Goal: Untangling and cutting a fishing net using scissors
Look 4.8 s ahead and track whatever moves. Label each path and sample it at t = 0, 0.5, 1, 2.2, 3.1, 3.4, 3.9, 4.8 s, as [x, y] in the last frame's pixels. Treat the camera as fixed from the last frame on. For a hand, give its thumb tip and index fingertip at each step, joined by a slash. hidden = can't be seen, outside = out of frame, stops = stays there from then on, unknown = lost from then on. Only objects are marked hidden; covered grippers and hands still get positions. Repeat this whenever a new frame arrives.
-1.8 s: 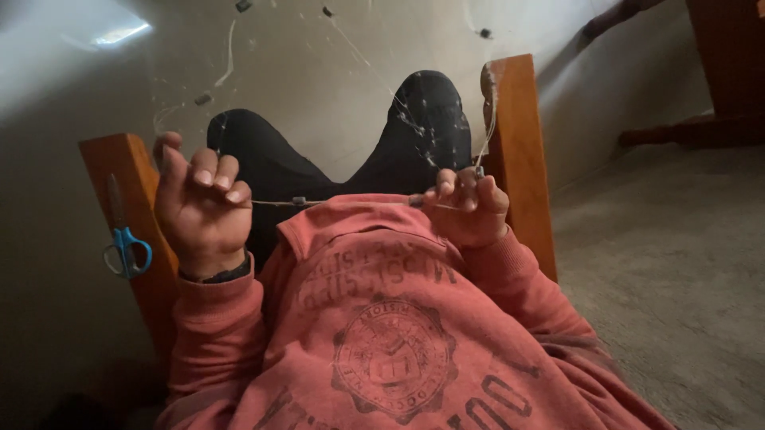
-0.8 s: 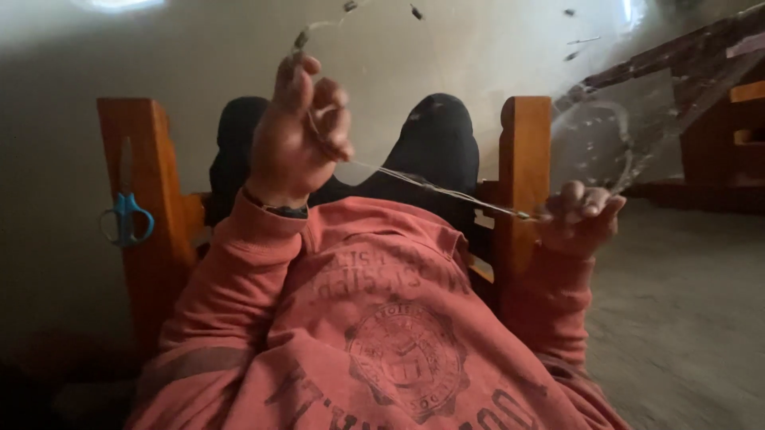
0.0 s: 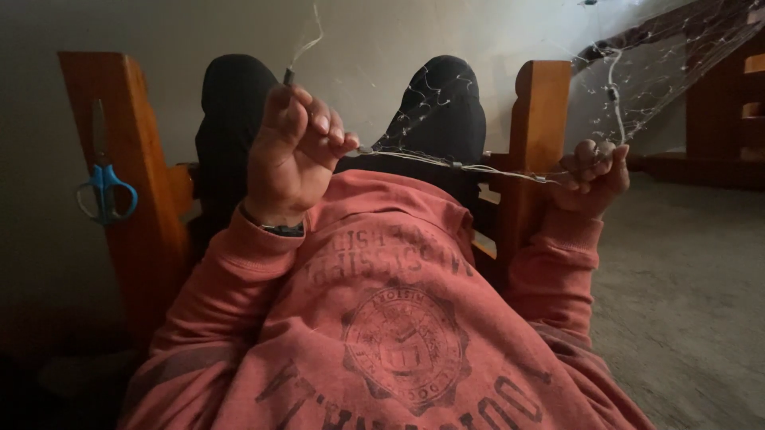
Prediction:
clear fishing net with weighted cord: [442, 107] [444, 108] [432, 109] [433, 102] [428, 106] [427, 107] [430, 110] [433, 120]
left hand: [300, 109]/[306, 103] [298, 112]/[305, 105] [240, 93]/[245, 79] [219, 85]/[226, 74] [219, 89]/[227, 78] [221, 91]/[228, 78] [224, 92]/[231, 80] [222, 84]/[235, 72]
right hand: [623, 148]/[605, 174] [620, 148]/[602, 174] [589, 171]/[568, 192] [578, 178]/[553, 187] [575, 175]/[551, 186] [572, 174]/[550, 186] [570, 176]/[548, 186] [484, 186]/[437, 169]

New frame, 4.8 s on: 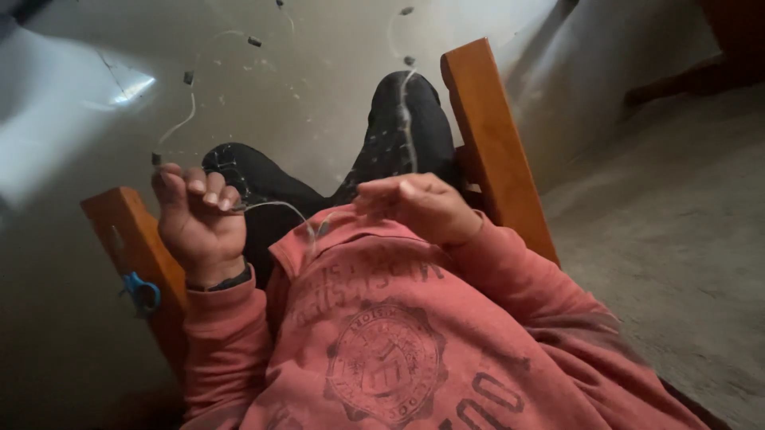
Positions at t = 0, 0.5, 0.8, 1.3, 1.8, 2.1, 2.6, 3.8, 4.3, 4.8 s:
clear fishing net with weighted cord: [347, 143] [309, 138] [301, 139] [309, 139] [302, 141] [298, 137] [301, 134] [275, 130] [256, 136] [242, 102]
left hand: [167, 181]/[172, 168] [166, 188]/[172, 176] [155, 195]/[160, 181] [141, 200]/[144, 187] [136, 206]/[132, 190] [129, 205]/[125, 189] [120, 208]/[117, 193] [120, 252]/[59, 230] [135, 266]/[52, 232] [188, 226]/[118, 164]
right hand: [406, 186]/[363, 185] [347, 200]/[309, 205] [347, 195]/[312, 203] [414, 133]/[378, 134] [443, 124]/[413, 128] [454, 123]/[427, 129] [478, 125]/[448, 129] [474, 115]/[464, 131] [415, 73]/[406, 94] [246, 124]/[254, 137]

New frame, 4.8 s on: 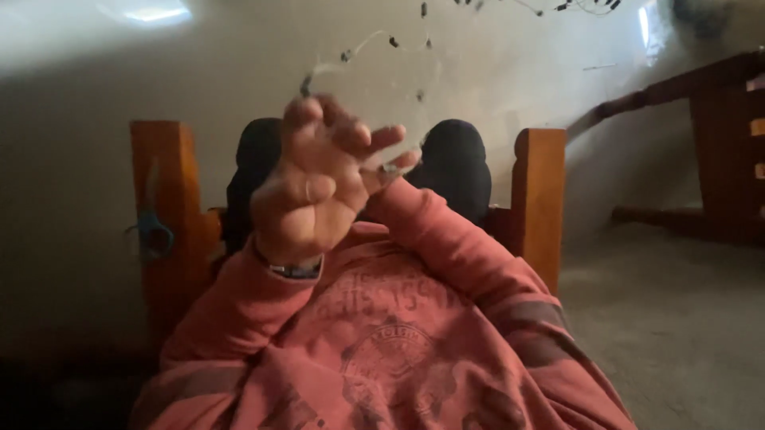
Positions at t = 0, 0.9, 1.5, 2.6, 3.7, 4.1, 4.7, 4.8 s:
clear fishing net with weighted cord: [388, 102] [460, 155] [466, 168] [478, 165] [485, 167] [478, 168] stops
blue-handled scissors: [147, 217] [147, 217] [147, 217] [158, 204] [219, 218] [287, 261] [381, 277] [385, 276]
left hand: [329, 195]/[314, 121] [388, 205]/[382, 202] [387, 228]/[384, 226] [162, 229]/[153, 223] [231, 240]/[222, 216] [305, 290]/[299, 268] [381, 307]/[387, 280] [389, 302]/[395, 278]
right hand: [354, 115]/[352, 128] [459, 200]/[428, 177] [486, 235]/[420, 201] [528, 241]/[430, 210] [517, 243]/[412, 216] [516, 237]/[412, 211] [520, 222]/[409, 191] [524, 223]/[409, 191]

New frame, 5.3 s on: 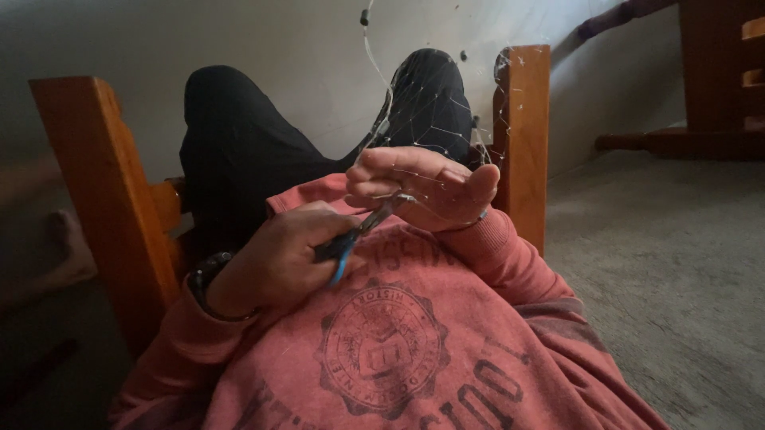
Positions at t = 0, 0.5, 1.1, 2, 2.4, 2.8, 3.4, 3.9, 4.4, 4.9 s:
blue-handled scissors: [356, 234] [355, 232] [358, 239] [366, 251] [380, 236] [397, 241] [396, 232] [398, 241] [405, 233] [407, 237]
left hand: [360, 261]/[366, 237] [358, 260]/[362, 235] [366, 276]/[371, 243] [366, 282]/[371, 254] [381, 272]/[353, 260] [398, 274]/[396, 246] [401, 269]/[399, 237] [400, 290]/[368, 274] [412, 276]/[397, 255] [417, 274]/[386, 264]
right hand: [502, 171]/[369, 151] [503, 171]/[373, 152] [495, 176]/[367, 158] [487, 187]/[362, 166] [494, 191]/[365, 169] [500, 175]/[368, 173] [502, 181]/[369, 173] [496, 187]/[363, 173] [499, 191]/[362, 178] [512, 189]/[373, 184]

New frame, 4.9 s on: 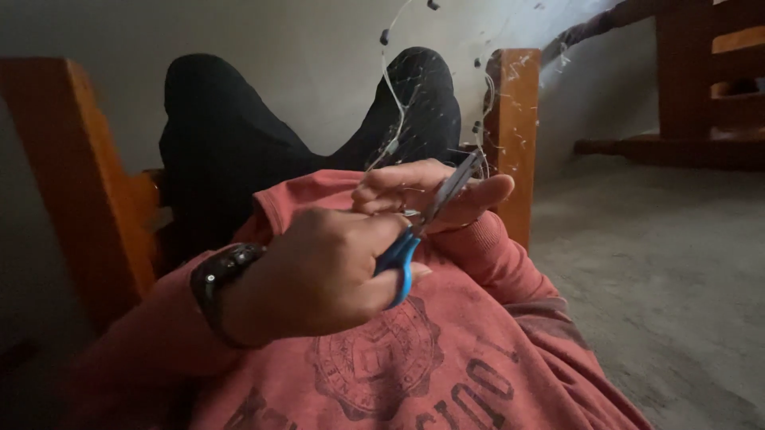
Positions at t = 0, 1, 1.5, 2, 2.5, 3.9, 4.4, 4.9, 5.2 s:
clear fishing net with weighted cord: [442, 107] [444, 113] [444, 113] [453, 113] [459, 114] [477, 124] [472, 123] [466, 122] [481, 121]
blue-handled scissors: [415, 232] [420, 227] [418, 238] [420, 230] [419, 227] [427, 218] [427, 214] [413, 224] [393, 212]
left hand: [419, 270]/[387, 259] [425, 263]/[411, 246] [437, 290]/[426, 259] [438, 283]/[431, 244] [436, 279]/[430, 246] [448, 270]/[435, 236] [447, 265]/[436, 236] [436, 278]/[426, 249] [396, 272]/[372, 251]
right hand: [511, 186]/[373, 178] [504, 189]/[368, 176] [507, 205]/[362, 183] [508, 208]/[367, 183] [507, 210]/[373, 181] [523, 228]/[366, 191] [513, 229]/[363, 190] [500, 241]/[351, 187] [490, 243]/[356, 179]

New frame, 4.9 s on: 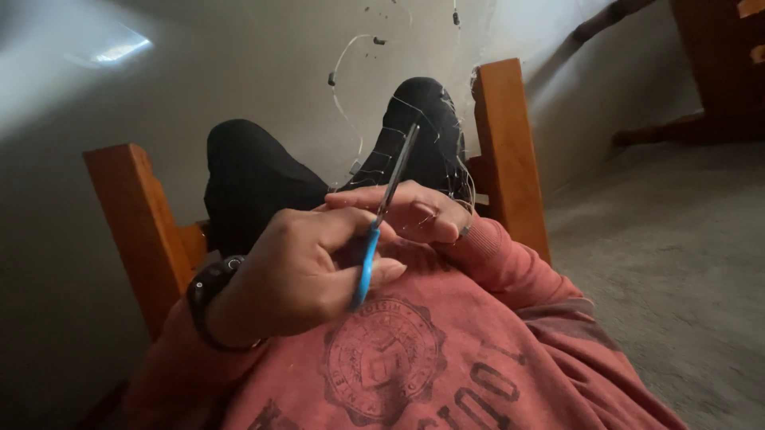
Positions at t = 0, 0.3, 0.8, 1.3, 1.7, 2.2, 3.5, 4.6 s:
clear fishing net with weighted cord: [412, 131] [427, 128] [441, 126] [435, 128] [438, 130] [436, 128] [445, 130] [447, 127]
blue-handled scissors: [375, 227] [354, 218] [357, 190] [373, 195] [378, 198] [385, 205] [362, 210] [377, 188]
left hand: [400, 273]/[393, 249] [362, 271]/[341, 255] [375, 246]/[360, 235] [397, 247]/[388, 226] [399, 251]/[393, 229] [406, 257]/[400, 220] [384, 263]/[375, 246] [396, 240]/[394, 214]
right hand: [453, 232]/[331, 204] [448, 236]/[333, 196] [451, 238]/[351, 204] [447, 236]/[360, 222] [445, 237]/[364, 223] [445, 237]/[370, 223] [448, 245]/[339, 203] [443, 250]/[354, 215]

